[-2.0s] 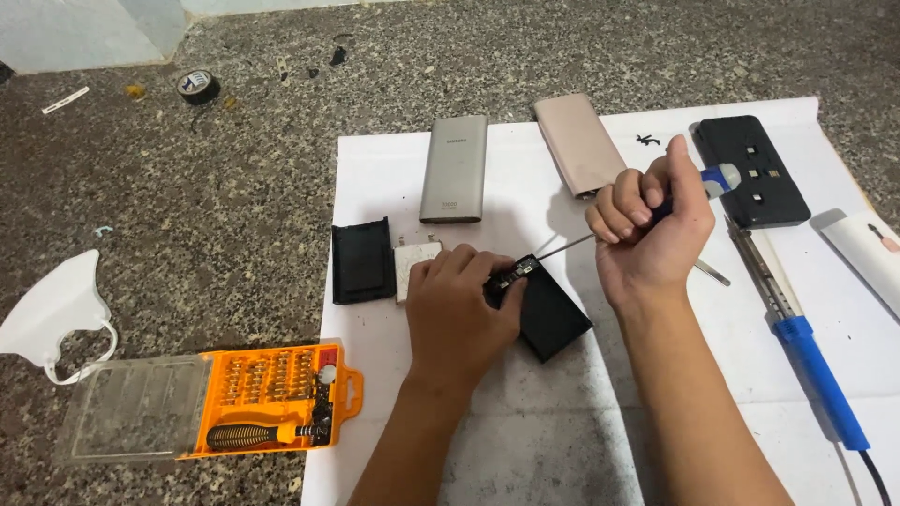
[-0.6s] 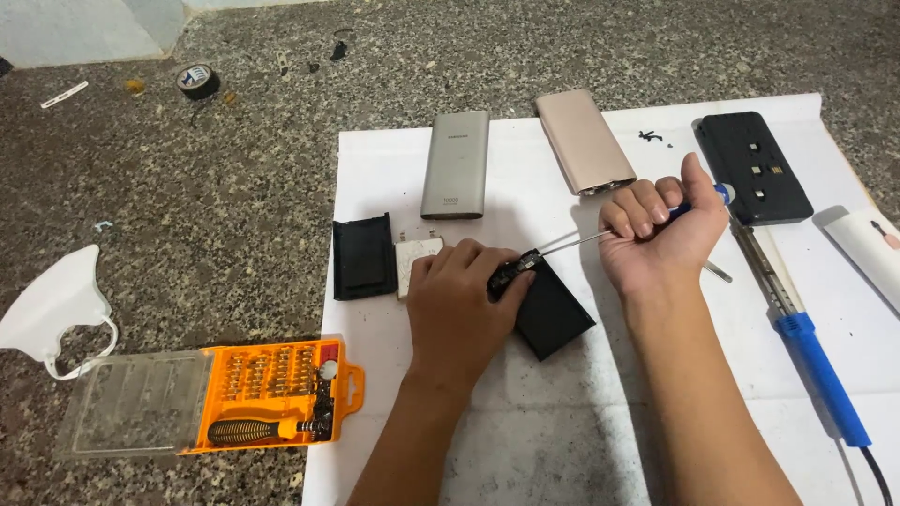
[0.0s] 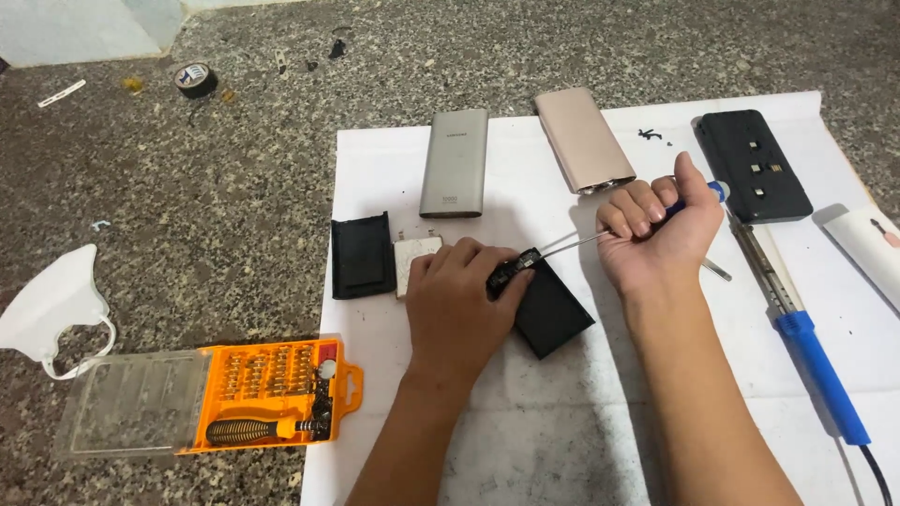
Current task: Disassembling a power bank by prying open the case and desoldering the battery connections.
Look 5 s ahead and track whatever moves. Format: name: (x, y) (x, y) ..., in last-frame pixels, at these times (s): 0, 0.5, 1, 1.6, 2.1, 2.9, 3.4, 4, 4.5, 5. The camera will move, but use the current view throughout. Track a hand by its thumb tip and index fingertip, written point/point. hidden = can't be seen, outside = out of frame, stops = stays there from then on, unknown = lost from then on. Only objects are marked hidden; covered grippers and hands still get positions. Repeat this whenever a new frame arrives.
black power bank case half with port openings: (544, 305) (544, 306) (542, 304) (539, 305) (539, 303) (540, 301) (540, 290) (542, 283) stops
blue-handled screwdriver: (638, 221) (627, 223) (633, 226) (628, 227) (627, 228) (630, 228) (613, 232) (607, 232) (611, 232) (627, 214)
left hand: (526, 273)/(510, 256) (526, 273)/(512, 259) (527, 269)/(511, 257) (525, 272)/(510, 257) (523, 270)/(513, 259) (522, 274)/(507, 242) (528, 279)/(497, 224) (562, 315)/(512, 222) (559, 304)/(507, 222) (561, 307)/(505, 225)
right hand: (681, 158)/(674, 204) (666, 162)/(663, 208) (674, 161)/(670, 205) (668, 169)/(661, 210) (673, 167)/(664, 208) (679, 172)/(666, 214) (658, 170)/(645, 215) (646, 163)/(637, 210) (650, 163)/(645, 211) (672, 133)/(646, 201)

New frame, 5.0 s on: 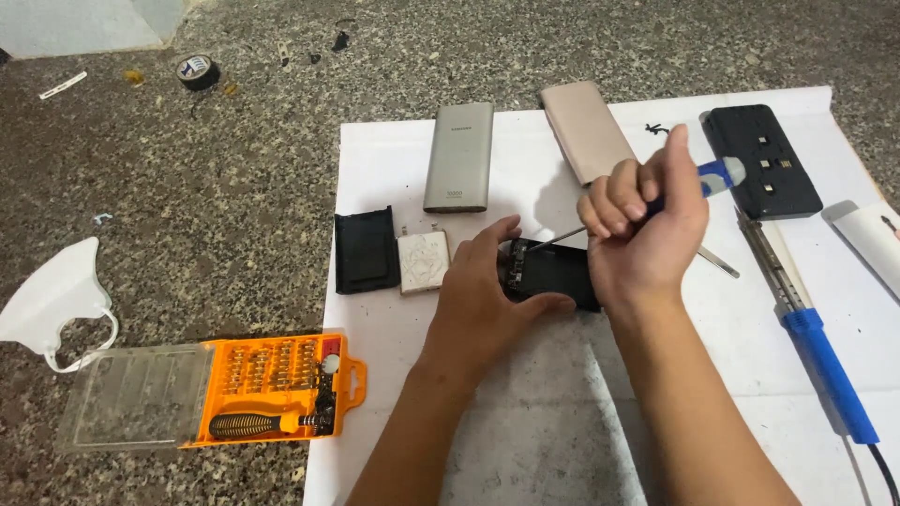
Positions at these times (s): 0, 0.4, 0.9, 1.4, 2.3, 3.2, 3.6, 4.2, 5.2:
black power bank case half with port openings: (551, 274) (548, 273) (553, 273) (554, 274) (532, 273) (549, 261) (528, 286) (525, 293) (510, 278)
blue-handled screwdriver: (636, 209) (615, 211) (629, 211) (664, 195) (584, 234) (612, 219) (593, 240) (589, 241) (586, 221)
small circuit board with USB ports: (517, 263) (518, 267) (542, 272) (542, 272) hidden hidden hidden hidden hidden
left hand: (567, 303)/(510, 220) (567, 301)/(514, 222) (568, 301)/(513, 220) (570, 304)/(519, 225) (561, 300)/(515, 225) (528, 274)/(503, 216) (510, 262)/(507, 214) (503, 270)/(506, 222) (496, 245)/(508, 213)
right hand: (683, 126)/(655, 196) (638, 136)/(611, 203) (636, 135)/(616, 183) (636, 130)/(670, 181) (555, 263)/(569, 262) (563, 239)/(575, 218) (542, 266)/(561, 247) (534, 254)/(547, 258) (576, 238)/(583, 205)

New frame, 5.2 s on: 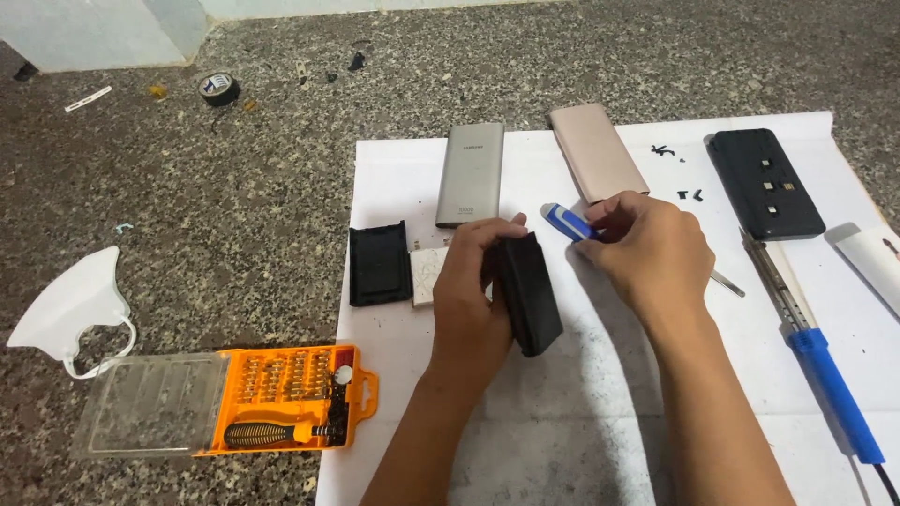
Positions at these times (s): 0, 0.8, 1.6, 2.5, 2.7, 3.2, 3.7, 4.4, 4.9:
black power bank case half with port openings: (529, 294) (539, 295) (550, 303) (537, 314) stops
blue-handled screwdriver: (596, 239) (597, 245) (605, 270) stops
small circuit board with USB ports: hidden hidden (633, 241) (638, 257) (644, 256) (691, 273) (645, 452) hidden hidden
white cleaning brush tool: (876, 267) (876, 267) (897, 271) outside outside outside (896, 436) (769, 505) (732, 489)
left hand: (511, 261)/(524, 231) (513, 265)/(537, 239) (542, 280)/(543, 246) (614, 235)/(630, 225) (633, 257)/(638, 233) (672, 284)/(682, 254) (669, 459)/(648, 398) outside/(700, 448) (689, 495)/(684, 418)
right hand: (587, 255)/(594, 224) (583, 265)/(589, 236) (888, 307)/outside outside outside outside (883, 428)/outside (743, 446)/(747, 389) (714, 445)/(729, 410)

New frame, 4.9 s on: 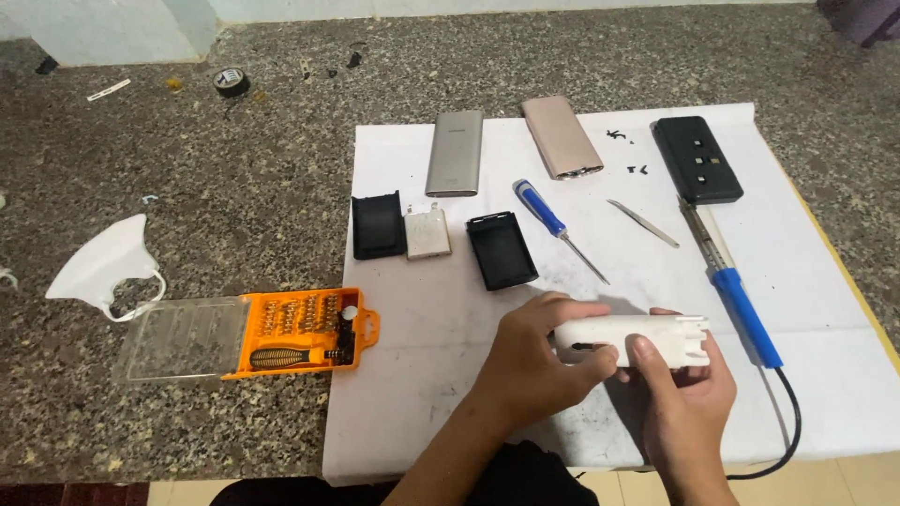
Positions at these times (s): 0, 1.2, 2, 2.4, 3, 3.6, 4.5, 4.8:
white cleaning brush tool: (631, 342) (646, 338) (641, 307) (647, 307) (601, 324) (607, 315) stops
left hand: (605, 355)/(608, 312) (601, 341)/(606, 299) (540, 344)/(534, 302) (538, 339)/(534, 315) (534, 338)/(530, 298) (537, 339)/(527, 298) (528, 342)/(525, 296) (539, 340)/(525, 298)
right hand: (634, 338)/(649, 317) (662, 338)/(675, 313) (615, 297)/(627, 311) (613, 302)/(618, 299) (564, 334)/(583, 303) (574, 325)/(584, 296) (579, 332)/(578, 313) (576, 327)/(593, 296)

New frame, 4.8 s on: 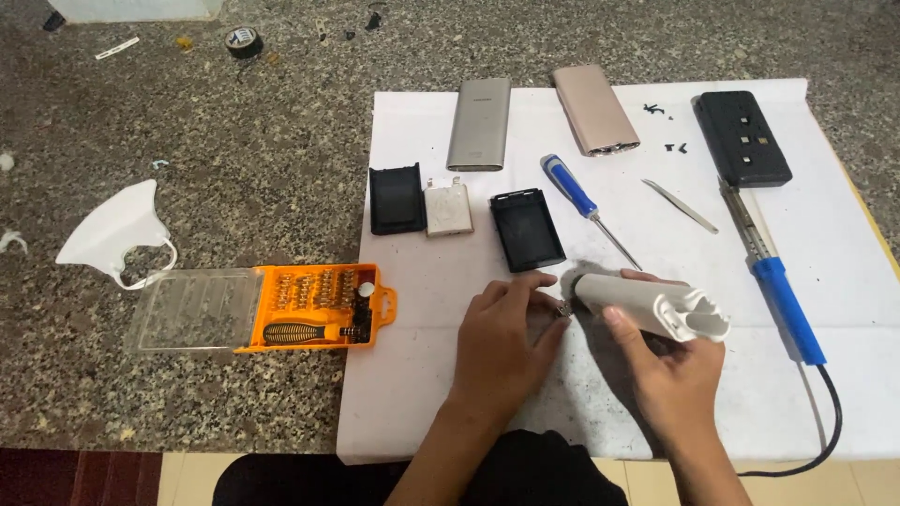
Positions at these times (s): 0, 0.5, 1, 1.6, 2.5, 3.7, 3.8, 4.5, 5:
black power bank case half with port openings: (527, 231) (527, 231) (527, 231) (527, 231) (527, 231) (527, 231) (527, 231) (527, 231) (546, 256)
small circuit board with USB ports: (560, 309) (560, 309) (560, 309) (566, 308) hidden (532, 266) (503, 260) (440, 269) (440, 269)
white cleaning brush tool: (648, 305) (641, 309) (652, 302) (664, 299) (633, 314) (674, 293) (671, 293) (665, 290) (662, 290)
left hand: (564, 325)/(551, 281) (555, 327)/(552, 281) (563, 324)/(552, 282) (563, 324)/(554, 282) (564, 324)/(552, 279) (522, 292)/(505, 271) (495, 281)/(480, 262) (502, 281)/(489, 260) (573, 296)/(532, 295)
right hand: (606, 314)/(625, 281) (604, 324)/(609, 292) (610, 313)/(620, 282) (624, 303)/(633, 288) (593, 328)/(610, 298) (668, 292)/(653, 303) (662, 294)/(649, 300) (649, 293)/(640, 300) (649, 290)/(638, 300)

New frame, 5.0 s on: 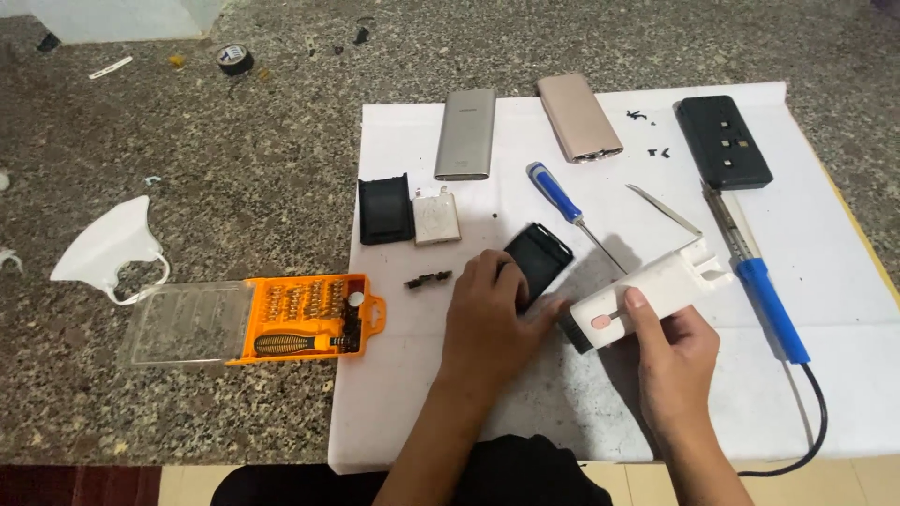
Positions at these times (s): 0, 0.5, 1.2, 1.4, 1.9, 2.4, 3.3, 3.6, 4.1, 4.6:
white cleaning brush tool: (647, 294) (661, 254) (581, 227) (587, 229) (604, 233) (619, 230) (579, 247) (559, 261) (544, 273) (552, 261)
left hand: (560, 301)/(520, 301) (547, 308)/(497, 237) (544, 307)/(503, 243) (545, 307)/(502, 242) (546, 306)/(503, 245) (544, 305)/(505, 245) (540, 304)/(503, 246) stops
right hand: (634, 295)/(625, 304) (635, 257)/(635, 273) (546, 241)/(583, 256) (551, 244)/(584, 256) (566, 254)/(595, 262) (581, 244)/(605, 254) (544, 264)/(575, 260) (531, 291)/(557, 287) (498, 277)/(532, 275) (529, 289)/(541, 289)

